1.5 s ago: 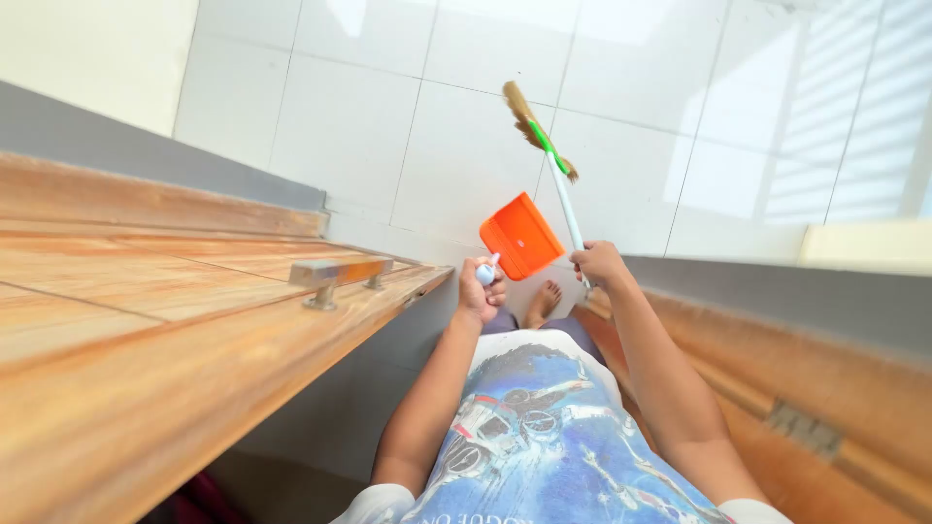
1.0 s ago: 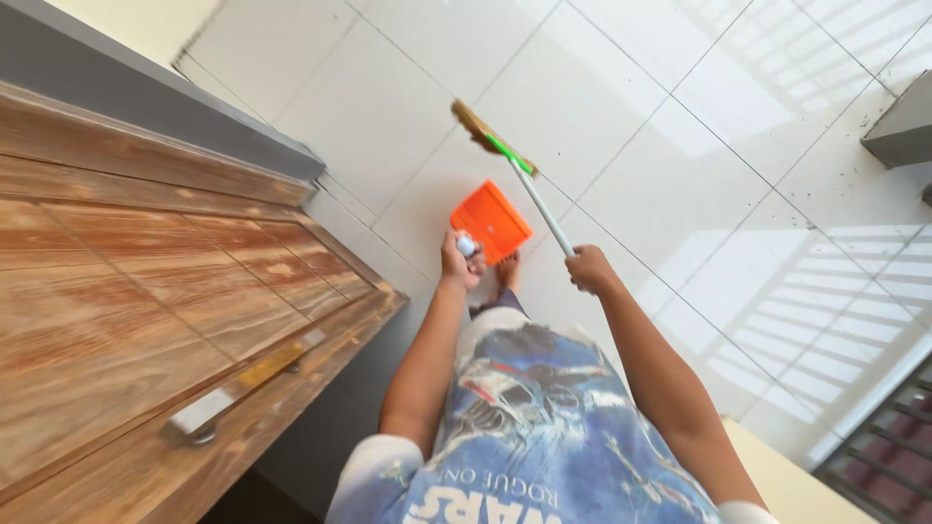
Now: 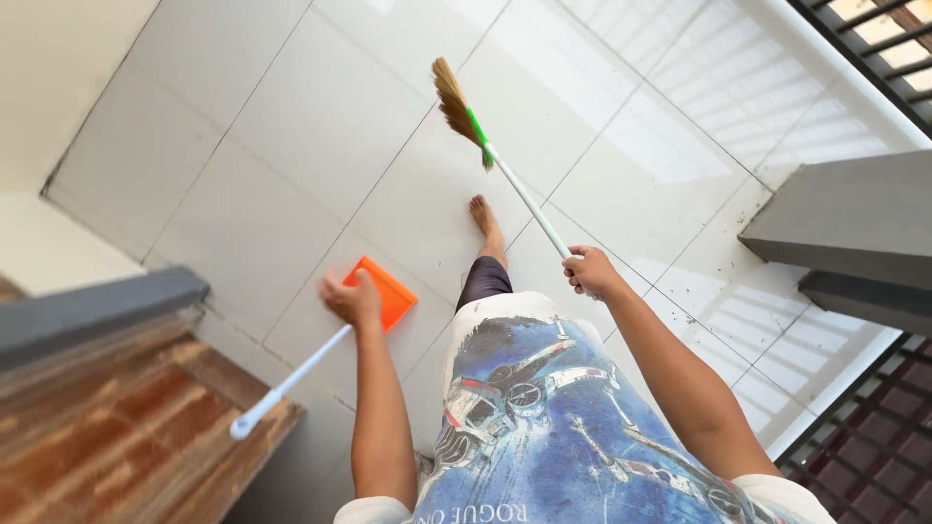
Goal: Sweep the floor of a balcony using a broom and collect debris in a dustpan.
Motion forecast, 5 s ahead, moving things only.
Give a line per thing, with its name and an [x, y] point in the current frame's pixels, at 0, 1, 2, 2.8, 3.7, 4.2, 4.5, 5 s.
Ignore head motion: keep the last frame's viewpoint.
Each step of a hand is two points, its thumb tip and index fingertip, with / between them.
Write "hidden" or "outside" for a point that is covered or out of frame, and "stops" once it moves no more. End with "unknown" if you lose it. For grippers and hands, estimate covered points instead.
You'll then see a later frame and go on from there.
broom with green head and pale handle: [482, 140] [831, 10] outside outside outside outside outside outside
left hand: [357, 271]/[331, 267] [740, 41]/[731, 41] outside outside outside outside outside outside
right hand: [565, 262]/[566, 253] [802, 84]/[802, 94] [719, 31]/[723, 38] outside outside outside outside outside

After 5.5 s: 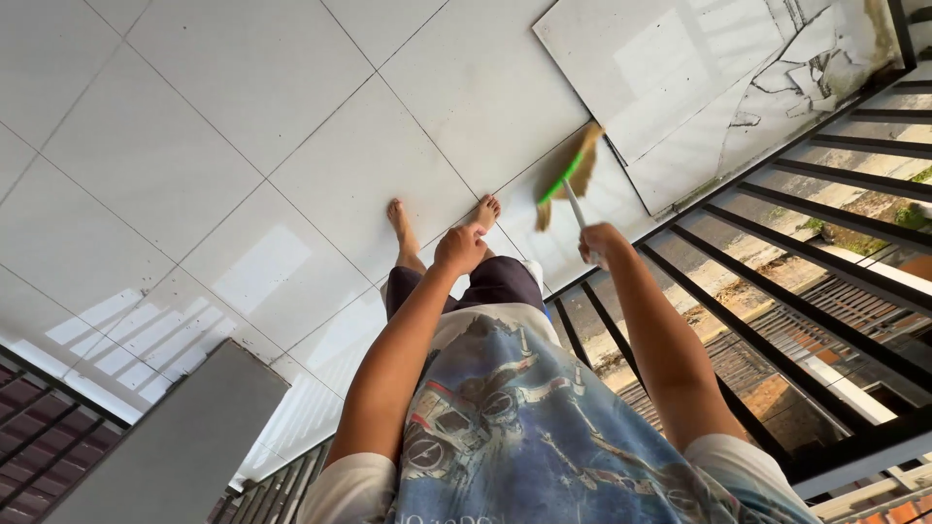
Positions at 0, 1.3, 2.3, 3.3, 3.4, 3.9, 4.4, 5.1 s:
broom with green head and pale handle: [564, 179] [374, 386] [324, 440] [247, 440] [268, 479] [231, 383] [264, 488] outside
left hand: [481, 238]/[482, 230] [433, 372]/[436, 373] [359, 415]/[360, 410] [298, 444]/[301, 435] [306, 447]/[307, 439] [289, 482]/[290, 472] [286, 484]/[288, 476] [263, 516]/[271, 507]
right hand: [584, 237]/[581, 244] [438, 330]/[443, 322] [352, 384]/[357, 375] [260, 393]/[270, 378] [283, 422]/[286, 415] [258, 358]/[262, 345] [265, 448]/[274, 435] [236, 520]/[244, 512]

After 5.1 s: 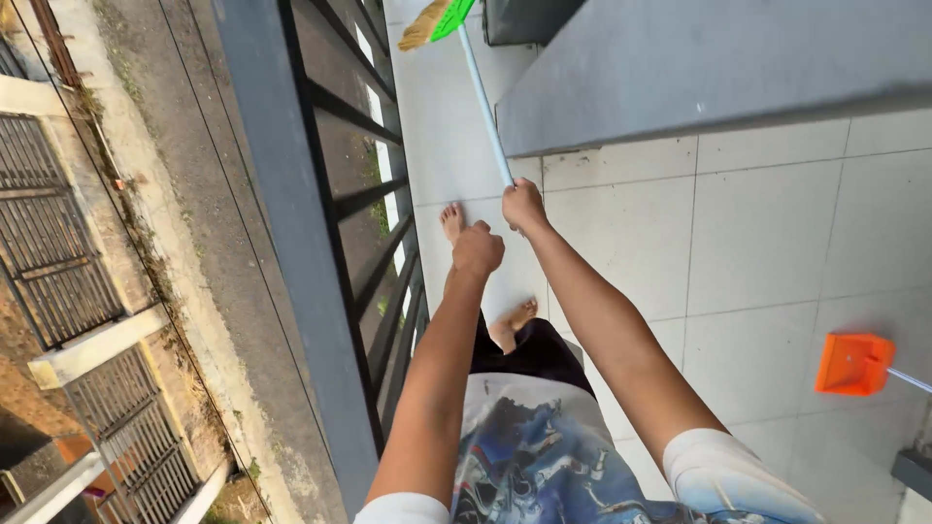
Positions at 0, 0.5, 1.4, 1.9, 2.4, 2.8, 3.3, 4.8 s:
broom with green head and pale handle: [457, 15] outside [602, 274] [487, 265] [728, 323] [784, 260] [772, 233] [635, 9]
left hand: [495, 239]/[485, 231] [471, 210]/[465, 208] [502, 343]/[491, 339] [507, 320]/[499, 314] [597, 330]/[590, 322] [650, 303]/[642, 296] [685, 249]/[674, 243] [754, 109]/[742, 99]
right hand: [510, 189]/[505, 192] [474, 123]/[471, 128] [630, 394]/[625, 396] [535, 368]/[529, 362] [710, 411]/[703, 405] [749, 398]/[737, 378] [730, 328]/[720, 321] [736, 59]/[736, 68]

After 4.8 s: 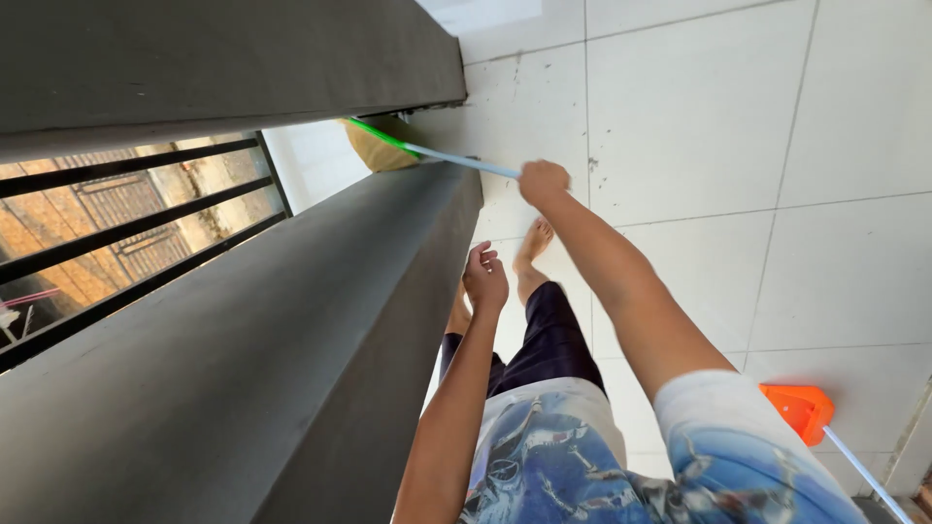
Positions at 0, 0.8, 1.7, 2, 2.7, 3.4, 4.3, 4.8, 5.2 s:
broom with green head and pale handle: [393, 143] [607, 178] [667, 315] [594, 181] [675, 87] outside outside [693, 3] outside
left hand: [492, 261]/[489, 245] [522, 287]/[520, 274] [505, 306]/[503, 291] [552, 296]/[550, 282] [606, 181]/[600, 169] [458, 31]/[446, 20] [603, 75]/[599, 62] [624, 87]/[623, 58] [563, 64]/[560, 59]
right hand: [519, 178]/[529, 182] [671, 371]/[661, 370] [634, 471]/[628, 468] [605, 356]/[603, 353] [780, 281]/[775, 279] outside [899, 135]/[885, 106] [747, 240]/[733, 239] [623, 104]/[619, 110]

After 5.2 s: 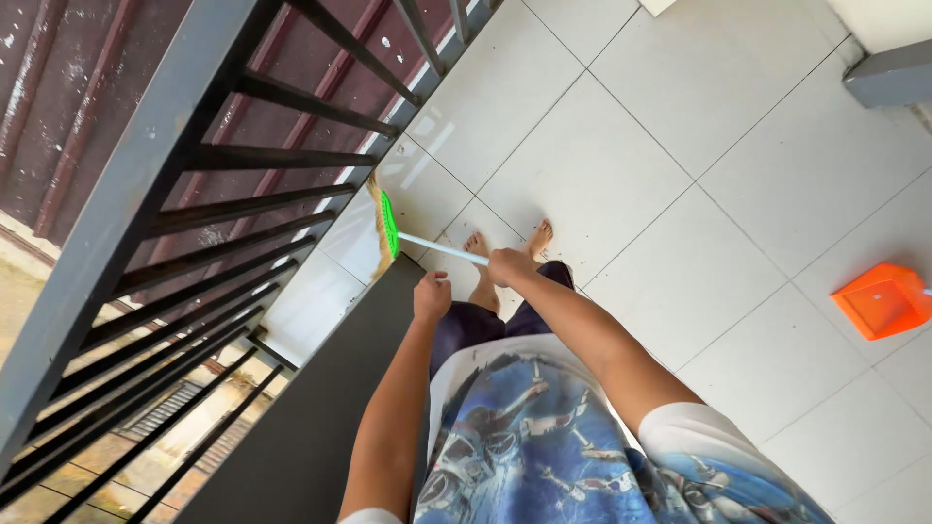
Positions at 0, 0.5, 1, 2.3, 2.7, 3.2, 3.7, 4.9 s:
broom with green head and pale handle: [392, 231] [481, 88] [597, 5] [514, 126] [710, 211] [628, 197] [775, 283] [709, 349]
left hand: [445, 281]/[444, 276] [467, 235]/[466, 231] [521, 193]/[523, 188] [475, 216]/[469, 216] [540, 228]/[534, 227] [574, 246]/[574, 240] [623, 266]/[616, 258] [675, 326]/[670, 319]
right hand: [495, 269]/[498, 269] [588, 146]/[593, 153] [654, 116]/[657, 133] [495, 223]/[494, 221] [666, 297]/[660, 296] [613, 317]/[610, 300] [694, 355]/[688, 351] [638, 359]/[637, 364]

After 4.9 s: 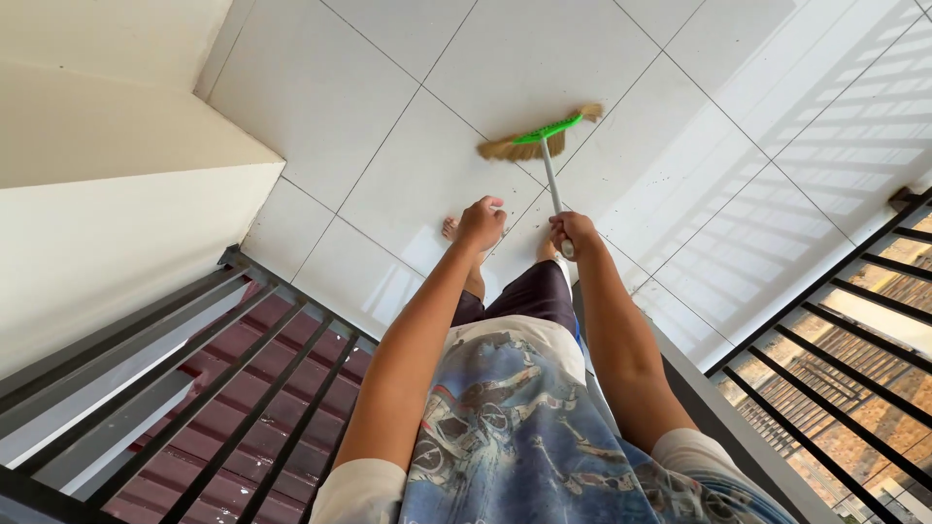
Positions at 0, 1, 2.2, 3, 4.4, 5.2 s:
broom with green head and pale handle: [543, 134] [621, 67] outside [339, 182] outside outside
left hand: [501, 211]/[500, 204] [569, 163]/[560, 163] [591, 137]/[584, 135] [449, 166]/[446, 164] [281, 144]/[286, 143] [311, 78]/[317, 75]
right hand: [554, 216]/[558, 222] [650, 179]/[657, 188] [698, 14]/[695, 24] [449, 147]/[436, 146] [265, 12]/[270, 11] [326, 20]/[327, 29]

